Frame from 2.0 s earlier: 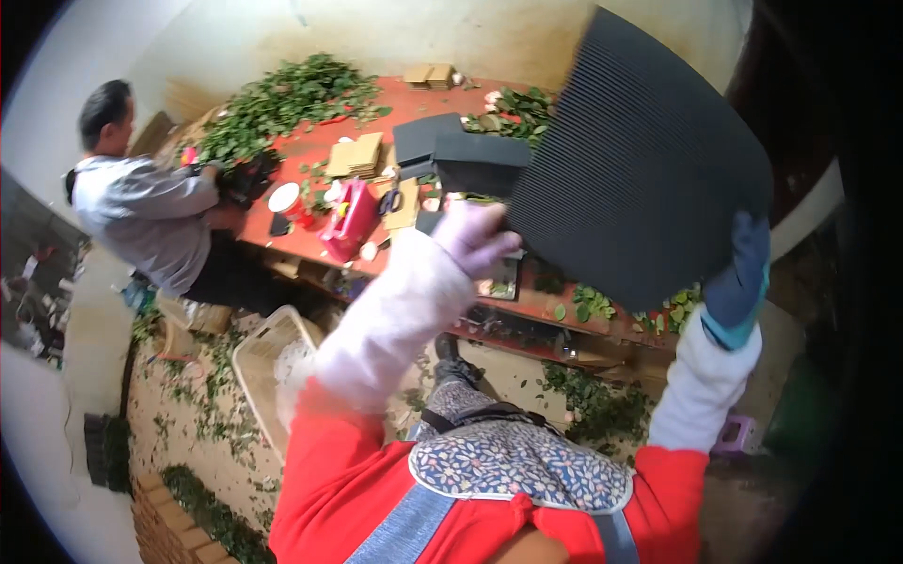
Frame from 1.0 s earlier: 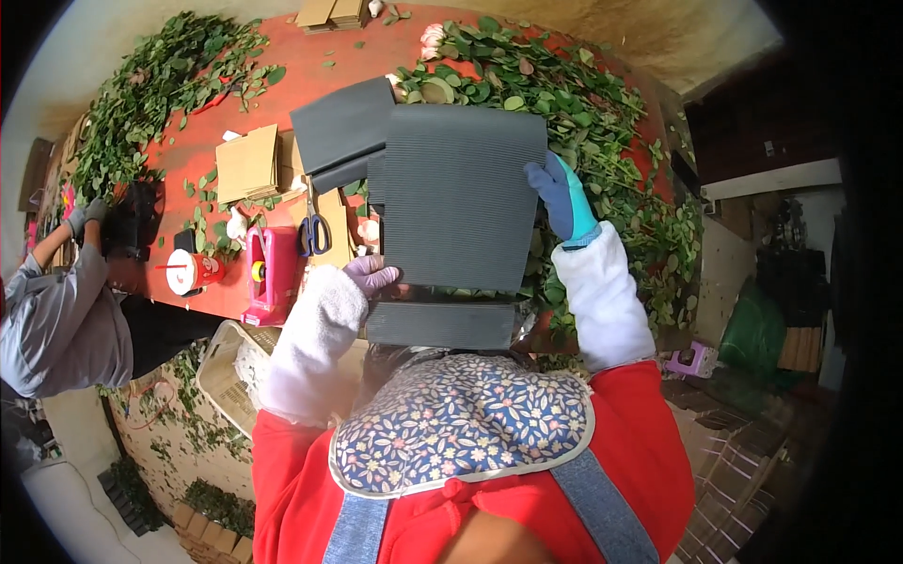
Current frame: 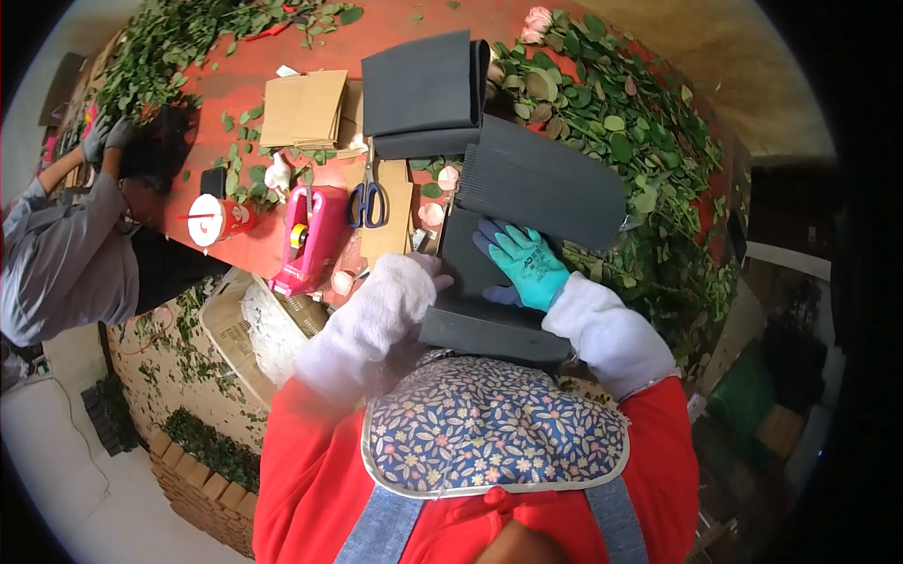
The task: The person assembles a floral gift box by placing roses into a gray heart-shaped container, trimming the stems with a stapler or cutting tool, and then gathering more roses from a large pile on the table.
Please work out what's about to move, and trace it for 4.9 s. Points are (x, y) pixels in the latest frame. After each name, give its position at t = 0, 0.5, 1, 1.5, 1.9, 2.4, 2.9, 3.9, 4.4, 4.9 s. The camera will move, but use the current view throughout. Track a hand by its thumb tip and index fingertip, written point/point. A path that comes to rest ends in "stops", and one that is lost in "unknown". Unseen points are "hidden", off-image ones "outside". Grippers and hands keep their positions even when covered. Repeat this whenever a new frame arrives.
black corrugated wrapping sheet: (519, 219) (520, 220) (513, 223) (523, 222) (513, 220) (525, 214) (537, 207) (539, 209) (534, 210) (540, 206)
small brown cardboard piece: (388, 223) (388, 223) (388, 223) (388, 223) (386, 216) (381, 227) (493, 244) (479, 255) stops
left hand: (452, 278)/(432, 270) (451, 279)/(433, 277) (440, 261)/(431, 249) (454, 256)/(467, 226) (402, 244)/(359, 203) (358, 249)/(337, 225) (482, 262)/(484, 245) (449, 272)/(444, 257) (421, 182)/(410, 170) (441, 119)/(410, 106)
right hand: (491, 292)/(483, 234) (493, 269)/(491, 219) (483, 282)/(479, 228) (498, 289)/(486, 249) (496, 289)/(484, 249) unknown

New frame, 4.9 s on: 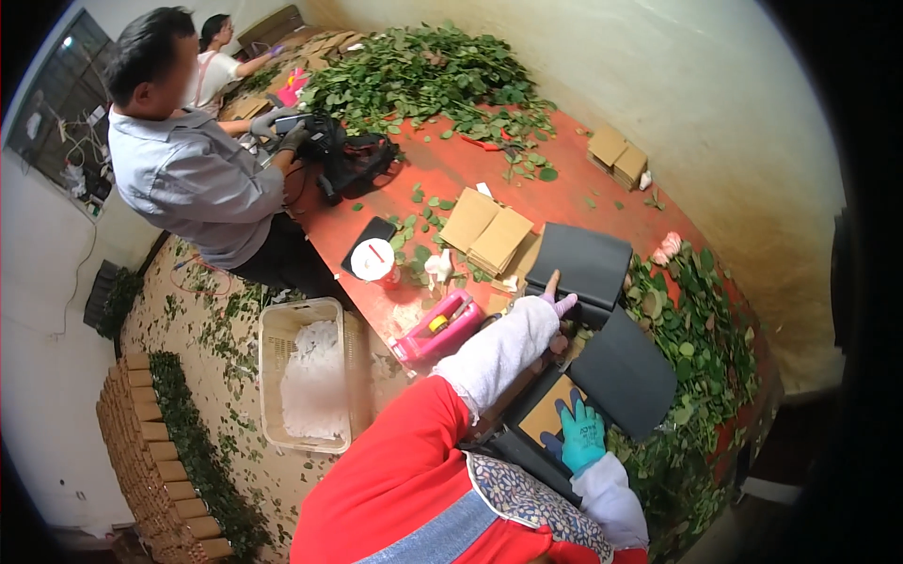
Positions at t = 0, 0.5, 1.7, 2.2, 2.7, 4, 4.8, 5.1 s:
black corrugated wrapping sheet: (610, 392) (610, 389) (594, 387) (592, 385) (589, 386) (560, 398) (560, 390) (578, 389)
folded black corrugated sheet: (580, 268) (576, 238) (555, 186) stops
small brown cardboard piece: (549, 412) (550, 413) (546, 408) (542, 407) (546, 409) (530, 424) (526, 418) (544, 411)
pink long-stemmed rose: hidden hidden hidden hidden hidden (637, 372) (752, 380) (526, 423)
left hand: (574, 297)/(555, 274) (564, 244)/(558, 230) (526, 414)/(532, 399) (518, 408)/(529, 389) (532, 411)/(541, 390) (520, 418)/(523, 396) (512, 411)/(517, 390) (525, 406)/(532, 393)
right hand: (547, 437)/(561, 402) (549, 436)/(563, 402) (544, 431)/(556, 399) (545, 431)/(554, 399) (545, 437)/(554, 407) (657, 391)/(657, 382) (741, 420)/(757, 404) (579, 456)/(576, 447)

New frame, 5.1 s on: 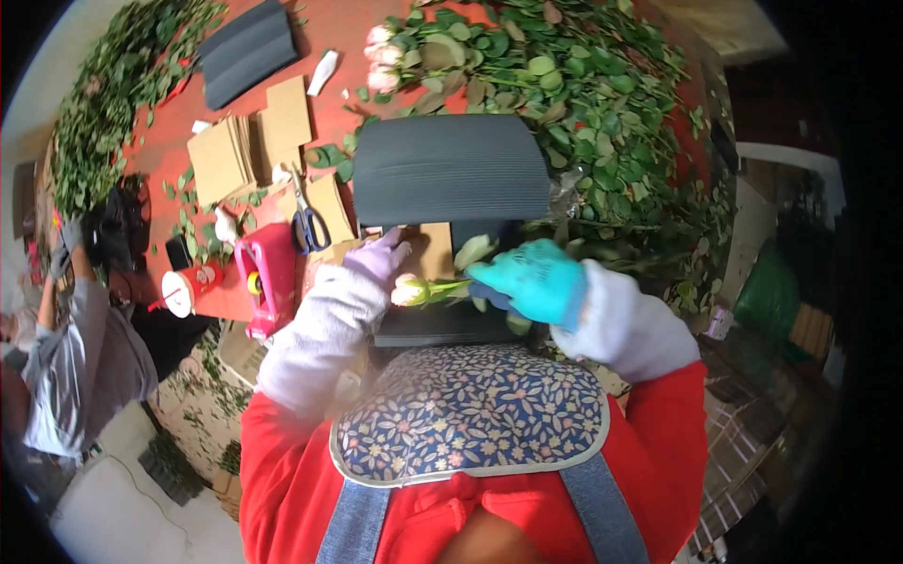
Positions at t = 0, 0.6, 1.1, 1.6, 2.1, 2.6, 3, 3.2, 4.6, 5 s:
black corrugated wrapping sheet: (449, 200) (457, 198) (436, 201) (437, 199) (445, 185) (457, 192) (454, 195) (454, 190) (470, 195) (477, 193)
small brown cardboard piece: (430, 254) (428, 256) (436, 254) (434, 254) (428, 266) (425, 242) (417, 240) stops
pink long-stemmed rose: hidden hidden hidden (561, 101) (438, 236) (417, 269) (416, 275) (416, 280) hidden hidden
pink long-stemmed rose: hidden hidden hidden hidden hidden (381, 82) (381, 82) (381, 82) (412, 62) (411, 102)
left hand: (407, 267)/(403, 247) (419, 293)/(409, 236) (407, 292)/(399, 245) (414, 289)/(409, 240) (420, 290)/(417, 234) (418, 288)/(416, 231) (423, 294)/(421, 276) (423, 299)/(419, 276) (436, 292)/(434, 273) (433, 298)/(429, 278)
right hand: (494, 292)/(485, 280) (477, 293)/(481, 277) (581, 199)/(580, 180) (646, 155)/(639, 134) (601, 232)/(586, 205) (528, 270)/(505, 256) (526, 272)/(503, 256) (518, 272)/(506, 263) (543, 78)/(532, 58) (541, 113)/(533, 97)

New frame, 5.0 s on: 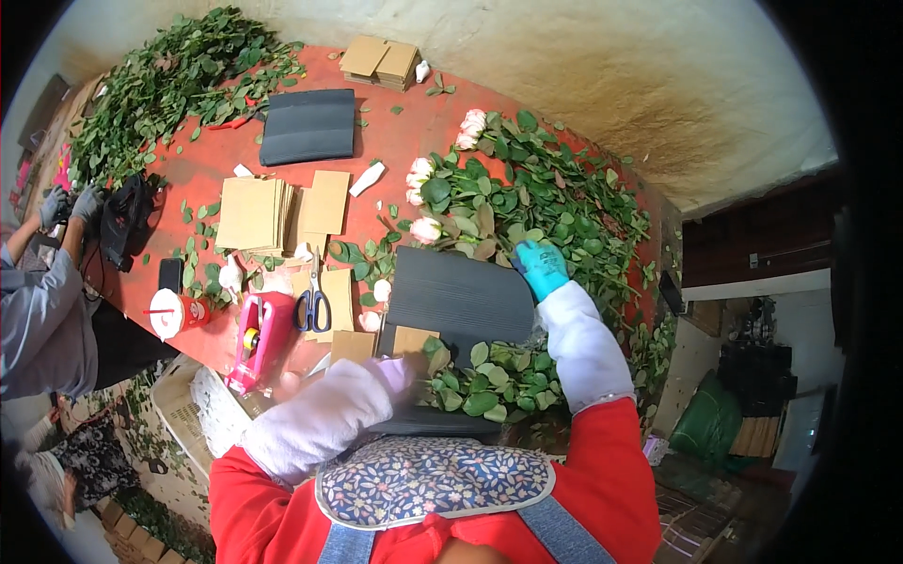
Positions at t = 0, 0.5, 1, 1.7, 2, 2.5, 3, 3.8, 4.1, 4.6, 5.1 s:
pink long-stemmed rose: (426, 230) (424, 230) (424, 230) (424, 230) (424, 230) (424, 230) (422, 228) (461, 371) (412, 337) (404, 346) (407, 345)
pink long-stemmed rose: (416, 196) (416, 196) (433, 218) (415, 356) (399, 359) (400, 361) hidden hidden hidden (406, 366) (406, 366)
left hand: (401, 396)/(402, 379) (407, 395)/(409, 378) (414, 394)/(417, 378) (400, 392)/(404, 378) (391, 388)/(398, 376) (398, 389)/(409, 370) (399, 391)/(404, 377) (404, 389)/(412, 371) (404, 390)/(413, 370) (392, 364)/(398, 355) (405, 370)/(407, 364)
right hand: (523, 263)/(520, 250) (484, 235)/(492, 222) (444, 222)/(449, 218) (436, 365)/(433, 351) (425, 367)/(422, 351) (424, 365)/(420, 348) (440, 231)/(442, 233) (489, 351)/(480, 339) (442, 346)/(430, 328) (437, 349)/(429, 333) (431, 350)/(424, 333)

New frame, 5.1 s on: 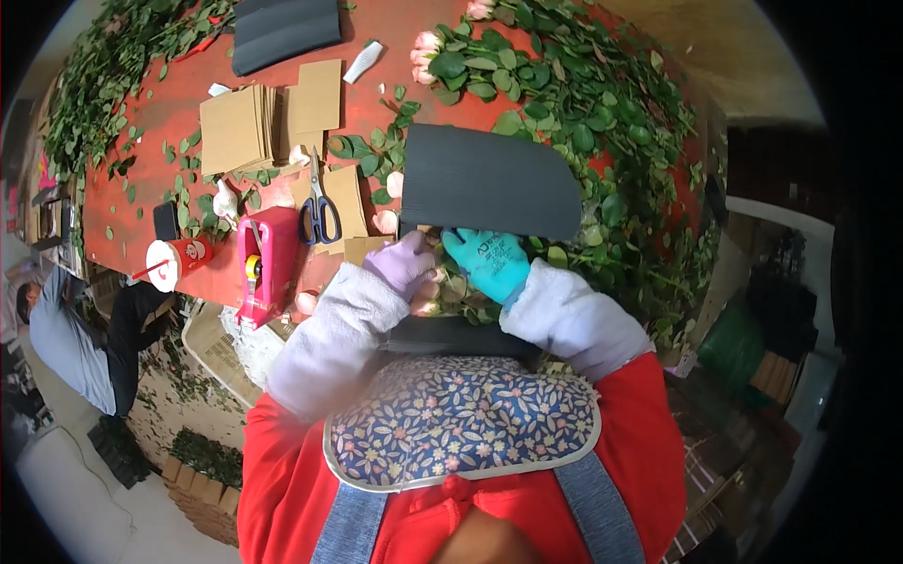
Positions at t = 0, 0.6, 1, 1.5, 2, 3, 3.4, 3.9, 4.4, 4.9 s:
black corrugated wrapping sheet: (487, 209) (475, 208) (482, 206) (466, 199) (475, 211) (494, 209) (493, 204) (489, 214) (496, 208) (484, 195)
pink long-stemmed rose: hidden hidden hidden (432, 71) (424, 83) (521, 42) (482, 49) (444, 121) (716, 54) (488, 284)
pink long-stemmed rose: hidden hidden hidden (430, 51) (430, 51) (430, 51) (430, 51) (409, 109) hidden (420, 311)
left hand: (430, 277)/(431, 270) (421, 258)/(440, 251) (429, 261)/(439, 248) (428, 282)/(440, 260) (447, 259)/(443, 266) (453, 271)/(444, 270) (446, 274)/(449, 268) (438, 293)/(446, 273) (438, 298)/(454, 260) (439, 264)/(433, 238)
right hand: (459, 251)/(450, 231) (465, 269)/(459, 247) (461, 267)/(461, 254) (502, 237)/(501, 226) (476, 92)/(471, 88) (543, 60)/(536, 44) (512, 64)/(506, 58) (465, 128)/(457, 109) (719, 68)/(701, 39) (525, 272)/(498, 242)

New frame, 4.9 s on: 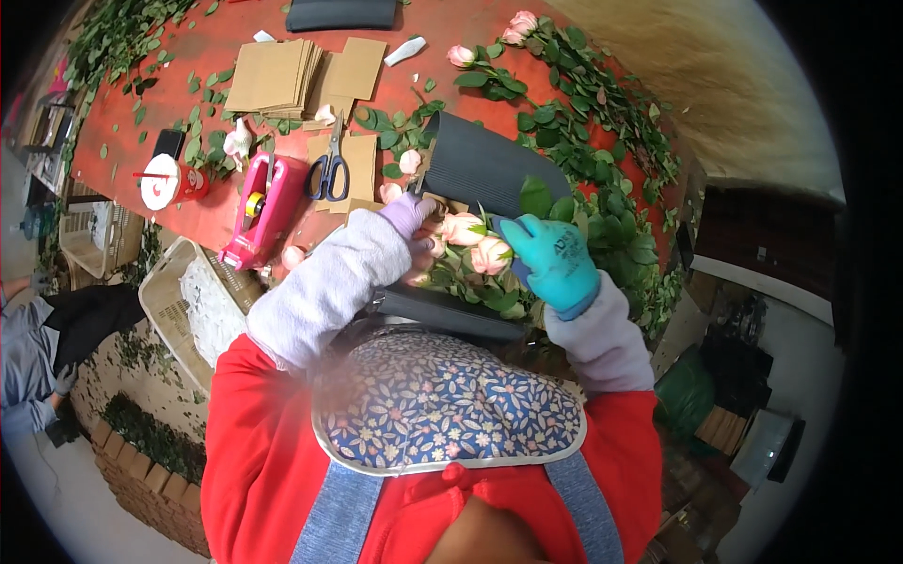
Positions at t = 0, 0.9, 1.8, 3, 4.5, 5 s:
pink long-stemmed rose: (491, 255) (442, 225) (513, 284) (648, 254) (435, 211) (429, 210)
pink long-stemmed rose: (463, 228) (436, 201) (431, 201) (429, 206) hidden hidden
left hand: (432, 247)/(430, 222) (433, 253)/(429, 219) (427, 221)/(438, 219) (433, 250)/(447, 213) (445, 238)/(434, 249) (426, 226)/(433, 216)
right hand: (520, 257)/(503, 222) (463, 225)/(459, 209) (506, 283)/(498, 247) (664, 265)/(658, 252) (467, 229)/(469, 212) (451, 219)/(449, 200)

